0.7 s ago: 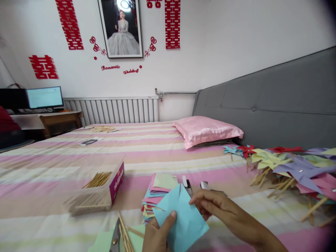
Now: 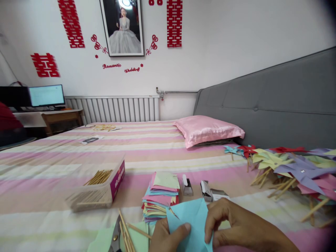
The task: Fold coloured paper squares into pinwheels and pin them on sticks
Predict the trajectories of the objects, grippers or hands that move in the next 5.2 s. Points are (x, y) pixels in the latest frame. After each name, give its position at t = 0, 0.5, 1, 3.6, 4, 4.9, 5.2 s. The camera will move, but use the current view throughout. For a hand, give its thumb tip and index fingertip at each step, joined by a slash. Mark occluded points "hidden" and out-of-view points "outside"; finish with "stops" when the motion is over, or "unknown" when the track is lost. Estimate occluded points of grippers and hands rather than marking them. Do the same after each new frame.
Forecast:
light blue paper square (pinwheel): (190, 225) (190, 224) (191, 224) (186, 218) (172, 212) (174, 212) (172, 209)
left hand: (191, 224)/(195, 227) (190, 222)/(196, 230) (190, 222)/(193, 234) (184, 212)/(181, 212) (170, 205)/(166, 203) (176, 205)/(172, 204) (177, 205)/(172, 207)
right hand: (211, 245)/(204, 244) (200, 234)/(204, 235) (202, 229)/(205, 232) (195, 195)/(193, 178) (199, 218)/(189, 208) (184, 224)/(184, 231) (177, 214)/(181, 217)

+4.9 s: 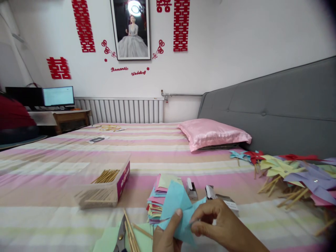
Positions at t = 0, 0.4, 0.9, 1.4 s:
right hand: (191, 227)/(191, 233) (184, 215)/(188, 219) (184, 207)/(192, 213) (184, 212)/(191, 216)

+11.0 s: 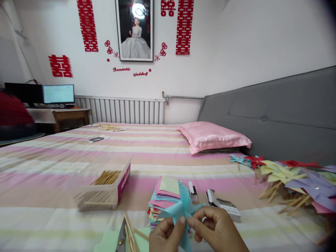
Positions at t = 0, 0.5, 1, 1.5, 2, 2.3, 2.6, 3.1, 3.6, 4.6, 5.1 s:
metal thumbtack: hidden hidden hidden (207, 229) (205, 218) (203, 211) (202, 215) (190, 228) (191, 223) (191, 225) (189, 222)
right hand: (186, 218)/(191, 228) (187, 217)/(194, 229) (188, 223)/(192, 223) (218, 230)/(208, 222) (208, 226)/(202, 228) (204, 210)/(203, 214) (202, 214)/(204, 221) (191, 221)/(189, 227) (192, 219)/(193, 226) (191, 220)/(186, 208) (193, 220)/(193, 203)

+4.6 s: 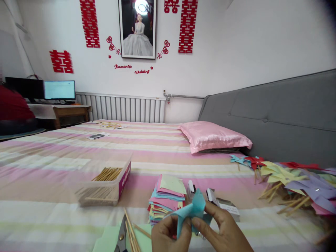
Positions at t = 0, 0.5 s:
right hand: (192, 217)/(187, 205) (194, 217)/(194, 201)

